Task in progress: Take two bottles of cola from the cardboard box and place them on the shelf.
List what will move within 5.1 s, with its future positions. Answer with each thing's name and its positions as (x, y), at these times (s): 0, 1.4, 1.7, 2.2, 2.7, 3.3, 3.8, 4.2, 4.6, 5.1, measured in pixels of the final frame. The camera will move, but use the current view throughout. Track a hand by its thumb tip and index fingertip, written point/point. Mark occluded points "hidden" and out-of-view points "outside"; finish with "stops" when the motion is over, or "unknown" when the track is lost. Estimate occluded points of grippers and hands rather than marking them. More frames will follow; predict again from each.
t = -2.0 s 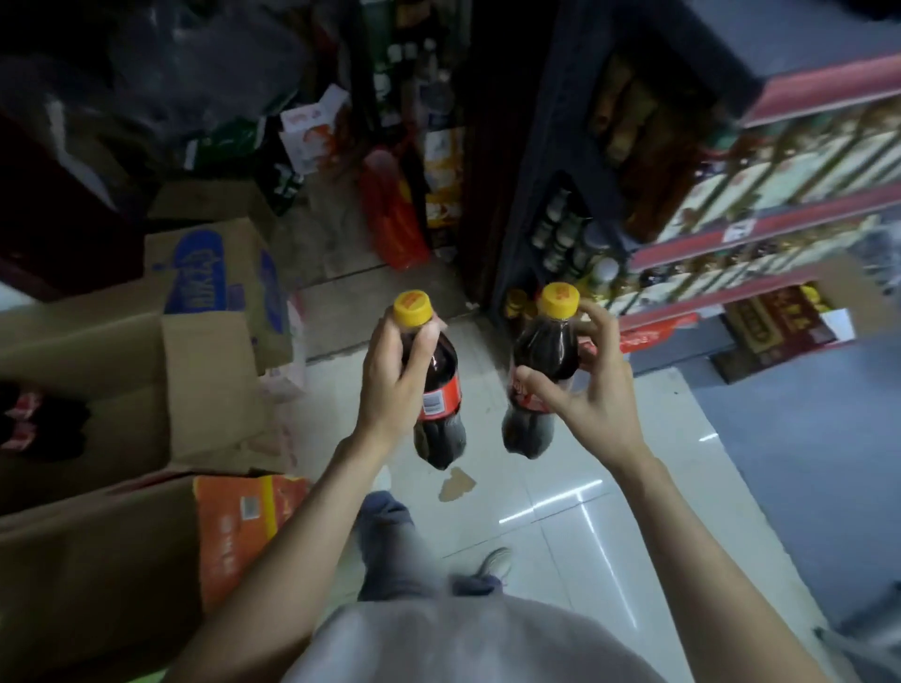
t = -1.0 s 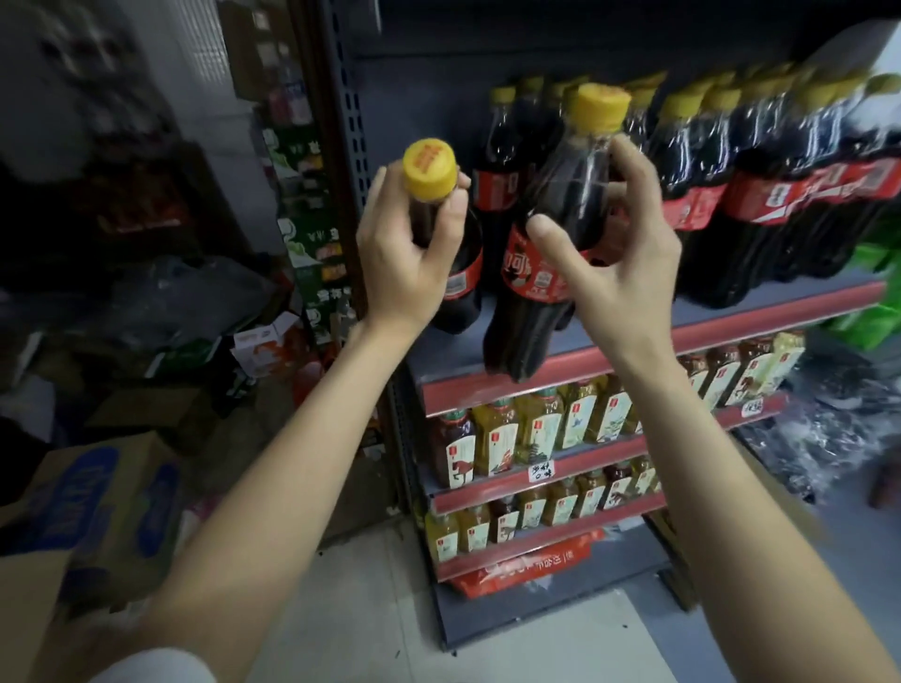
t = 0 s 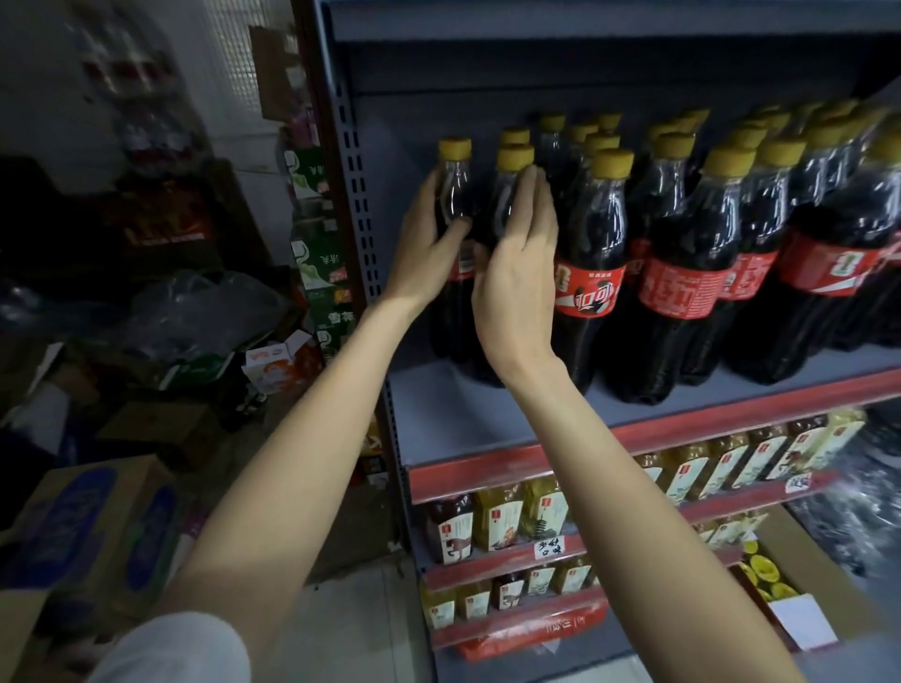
cola bottle with yellow cap and red label: (500, 260) hidden hidden hidden hidden hidden hidden hidden hidden (492, 237)
cola bottle with yellow cap and red label: outside outside outside outside outside outside outside outside (133, 618) (274, 467)
cola bottle with yellow cap and red label: outside outside outside outside outside outside outside (18, 599) (162, 648) (340, 494)
left hand: (467, 216)/(446, 171) outside outside outside outside outside outside outside (78, 651)/(122, 559) (251, 447)/(272, 374)
right hand: (498, 247)/(538, 174) outside outside outside outside outside outside outside/(14, 543) (97, 629)/(177, 573) (285, 437)/(362, 375)

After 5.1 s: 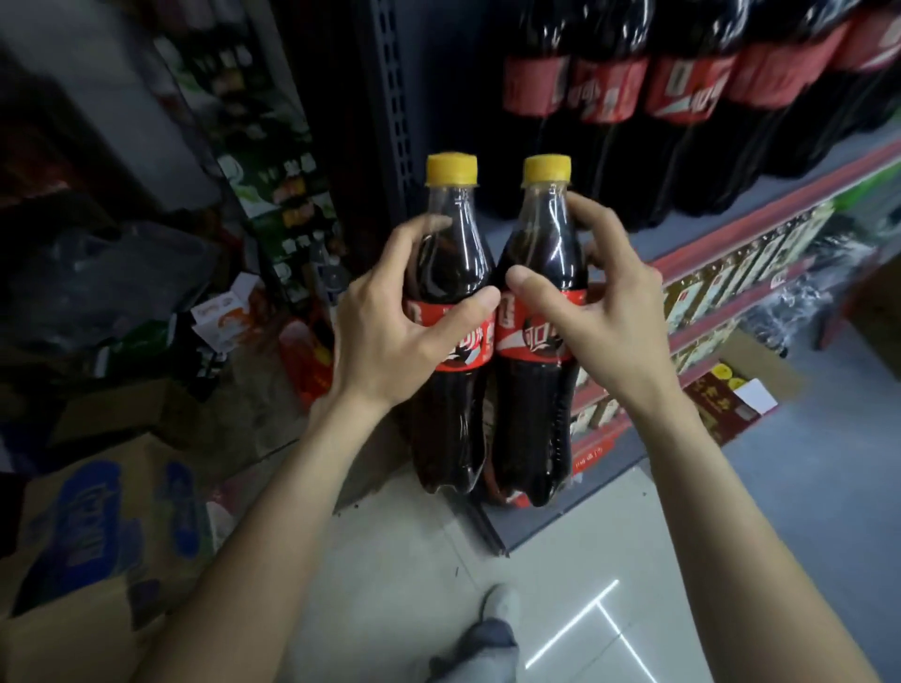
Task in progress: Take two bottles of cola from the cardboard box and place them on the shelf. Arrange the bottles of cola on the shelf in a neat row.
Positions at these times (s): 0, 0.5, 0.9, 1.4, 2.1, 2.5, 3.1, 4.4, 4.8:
cola bottle with yellow cap and red label: (535, 87) (535, 87) (535, 87) (535, 87) (535, 87) (535, 87) (535, 87) (497, 76) (492, 70)
cola bottle with yellow cap and red label: (452, 327) (552, 88) (638, 108) (654, 96) (529, 125) (440, 67) (448, 53) stops
cola bottle with yellow cap and red label: (539, 327) (667, 80) (734, 91) (728, 94) (723, 101) stops
left hand: (486, 284)/(446, 223) (599, 45)/outside (694, 76)/(626, 8) (717, 70)/(610, 27) (543, 196)/(468, 115) (462, 117)/(401, 55) (434, 88)/(412, 56) (488, 176)/(456, 98) (498, 149)/(443, 74)
right hand: (515, 267)/(555, 195) (653, 6)/outside (727, 36)/outside (712, 65)/outside (555, 200)/(571, 96) (447, 149)/(470, 53) (466, 142)/(469, 49) (487, 135)/(527, 61) (486, 144)/(523, 53)

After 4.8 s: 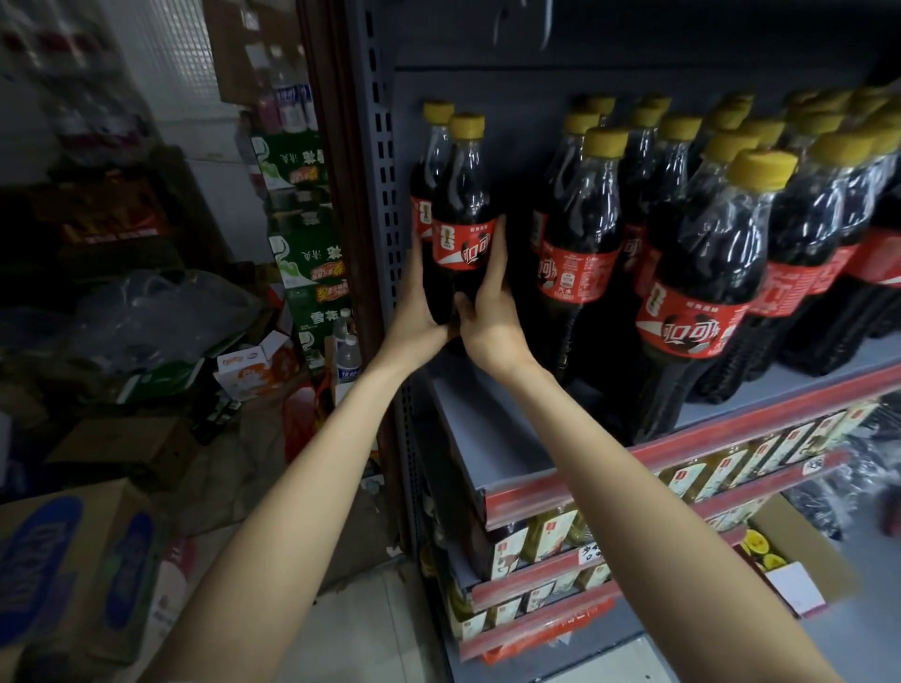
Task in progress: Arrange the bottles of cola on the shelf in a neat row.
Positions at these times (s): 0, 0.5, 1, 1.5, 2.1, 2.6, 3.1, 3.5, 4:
cola bottle with yellow cap and red label: (577, 268) (577, 268) (540, 281) (501, 271) (629, 287) stops
cola bottle with yellow cap and red label: (694, 313) (694, 313) (694, 313) (694, 313) (694, 313) (567, 322) (512, 305) (522, 308) (522, 308)
cola bottle with yellow cap and red label: (552, 204) (552, 204) (552, 204) (552, 204) (552, 204) (552, 204) (552, 204) (552, 204) (589, 231)
left hand: (473, 300)/(427, 227) (490, 325)/(482, 276) (495, 361)/(496, 304) (474, 339)/(456, 293) (570, 365)/(568, 324) (556, 404)/(519, 324) (504, 386)/(457, 315) (548, 387)/(533, 340) (583, 295)/(538, 247)
right hand: (460, 295)/(505, 220) (545, 377)/(585, 312) (504, 359)/(564, 276) (467, 340)/(519, 257) (687, 410)/(690, 370) (552, 409)/(601, 312) (511, 394)/(551, 294) (612, 352)/(595, 303) (685, 357)/(698, 308)

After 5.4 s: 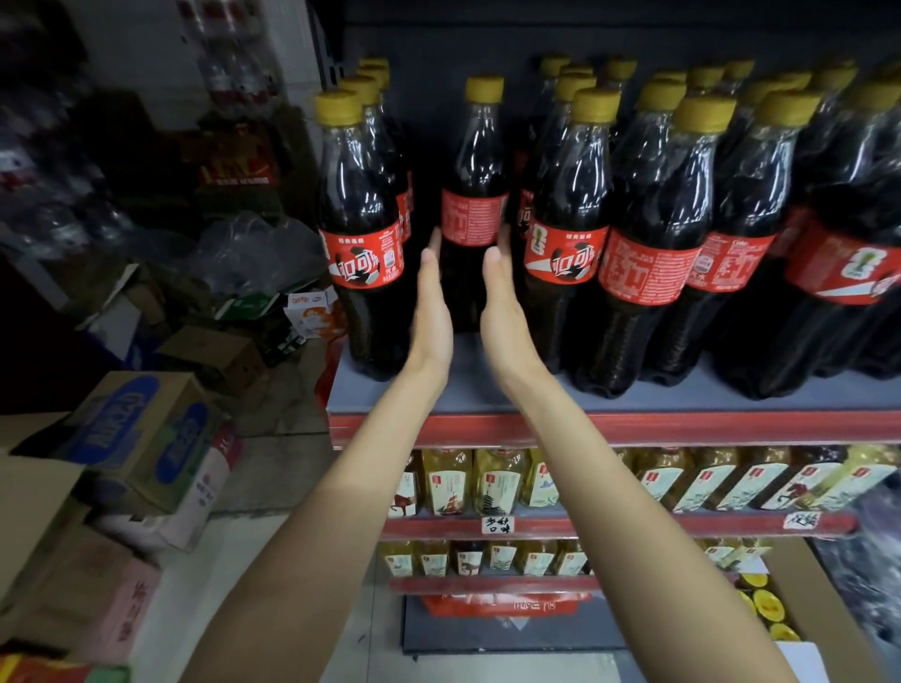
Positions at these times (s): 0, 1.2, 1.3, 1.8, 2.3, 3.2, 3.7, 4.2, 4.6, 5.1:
cola bottle with yellow cap and red label: (473, 211) (447, 195) (441, 186) (433, 170) (419, 171) (419, 171) (419, 171) (419, 171) hidden hidden
cola bottle with yellow cap and red label: (566, 246) (566, 246) (566, 246) (566, 246) (566, 246) (451, 200) (442, 192) (443, 193) (443, 193) hidden
cola bottle with yellow cap and red label: (535, 200) (535, 200) (535, 200) (535, 200) (535, 200) (535, 200) (535, 200) (535, 200) (526, 215) (445, 215)
left hand: (427, 255)/(433, 229) (404, 318)/(334, 236) (405, 319)/(334, 238) (408, 322)/(330, 244) (522, 297)/(509, 242) (393, 319)/(313, 238) (393, 321)/(316, 245) (501, 251)/(505, 223) (479, 237)/(493, 219) (437, 301)/(432, 254)
right hand: (488, 249)/(500, 224) (449, 268)/(491, 182) (458, 245)/(484, 165) (441, 216)/(468, 158) (548, 359)/(571, 307) (457, 279)/(481, 191) (444, 275)/(467, 191) (520, 316)/(566, 256) (506, 302)/(563, 222) (439, 290)/(488, 200)

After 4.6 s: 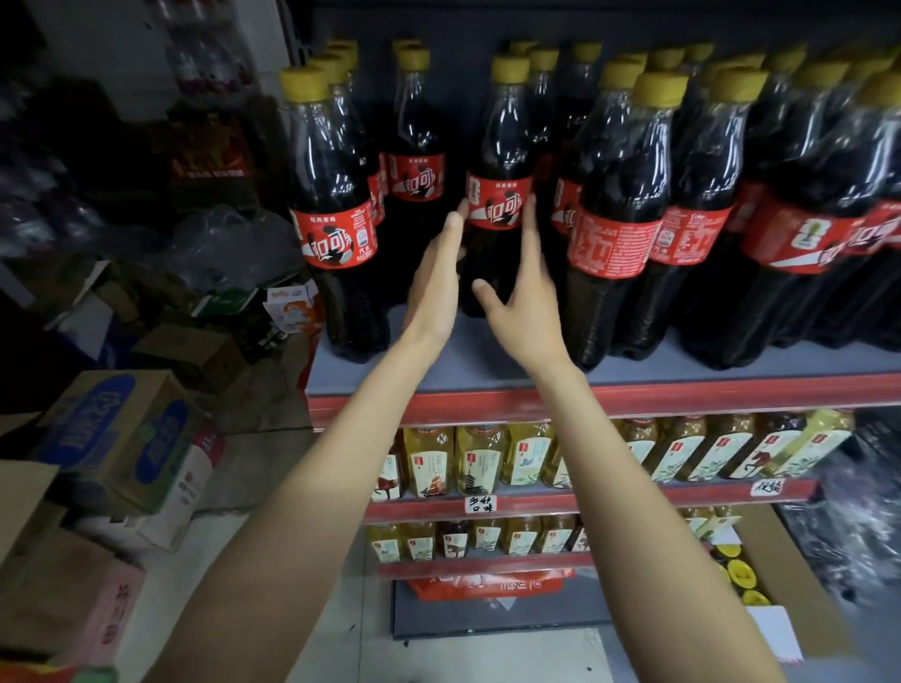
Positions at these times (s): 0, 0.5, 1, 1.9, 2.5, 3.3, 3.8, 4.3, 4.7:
cola bottle with yellow cap and red label: (498, 196) (419, 197) (418, 196) (418, 196) hidden hidden hidden hidden hidden
cola bottle with yellow cap and red label: (612, 239) (612, 239) (612, 239) (508, 241) (429, 232) (420, 228) stops
left hand: (451, 217)/(466, 200) (411, 278)/(404, 232) (514, 278)/(522, 243) (500, 263)/(458, 200) (360, 277)/(281, 208) (396, 289)/(356, 238) (581, 255)/(548, 190) (527, 212)/(480, 156) (536, 216)/(488, 141)
right hand: (480, 282)/(534, 202) (415, 272)/(461, 182) (607, 332)/(635, 294) (465, 296)/(524, 242) (395, 309)/(485, 212) (489, 285)/(578, 224) (645, 303)/(652, 261) (570, 318)/(554, 250) (570, 301)/(558, 253)

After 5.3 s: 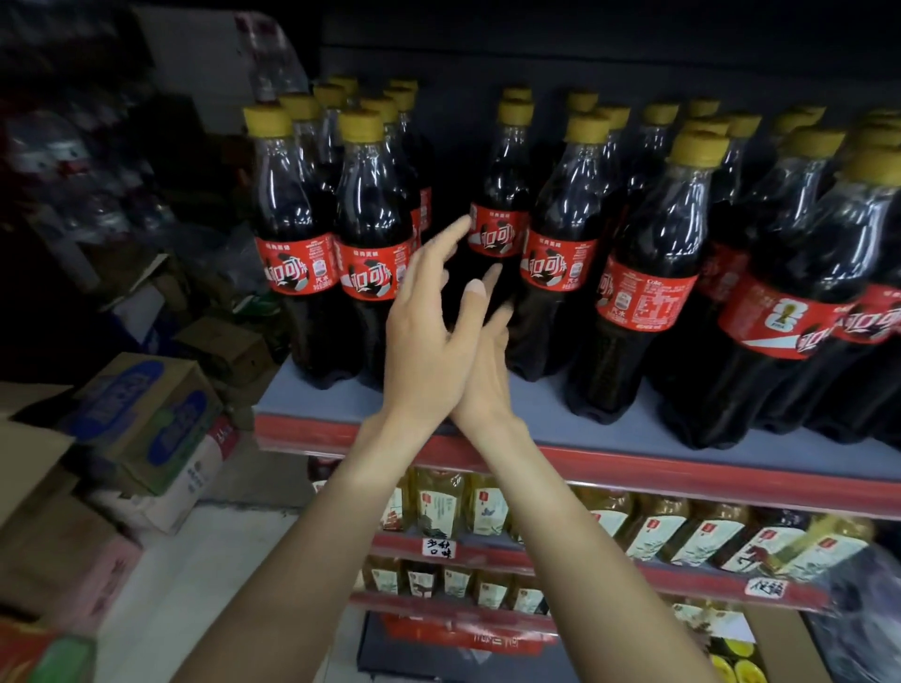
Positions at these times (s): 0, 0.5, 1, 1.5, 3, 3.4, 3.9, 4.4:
cola bottle with yellow cap and red label: (498, 225) (491, 218) (462, 206) (450, 199) (455, 191) (455, 191) hidden hidden
cola bottle with yellow cap and red label: (558, 255) (558, 255) (558, 255) (558, 255) (551, 256) (487, 234) (457, 208) (465, 212)
left hand: (469, 276)/(460, 215) (328, 301)/(319, 258) (337, 297)/(295, 245) (335, 307)/(277, 241) (559, 277)/(518, 227) (453, 308)/(448, 250) (384, 306)/(355, 246) (565, 332)/(559, 279)
right hand: (440, 318)/(495, 265) (492, 311)/(502, 230) (457, 288)/(491, 206) (478, 278)/(469, 202) (520, 356)/(586, 282) (476, 309)/(523, 224) (452, 280)/(484, 196) (630, 383)/(653, 348)

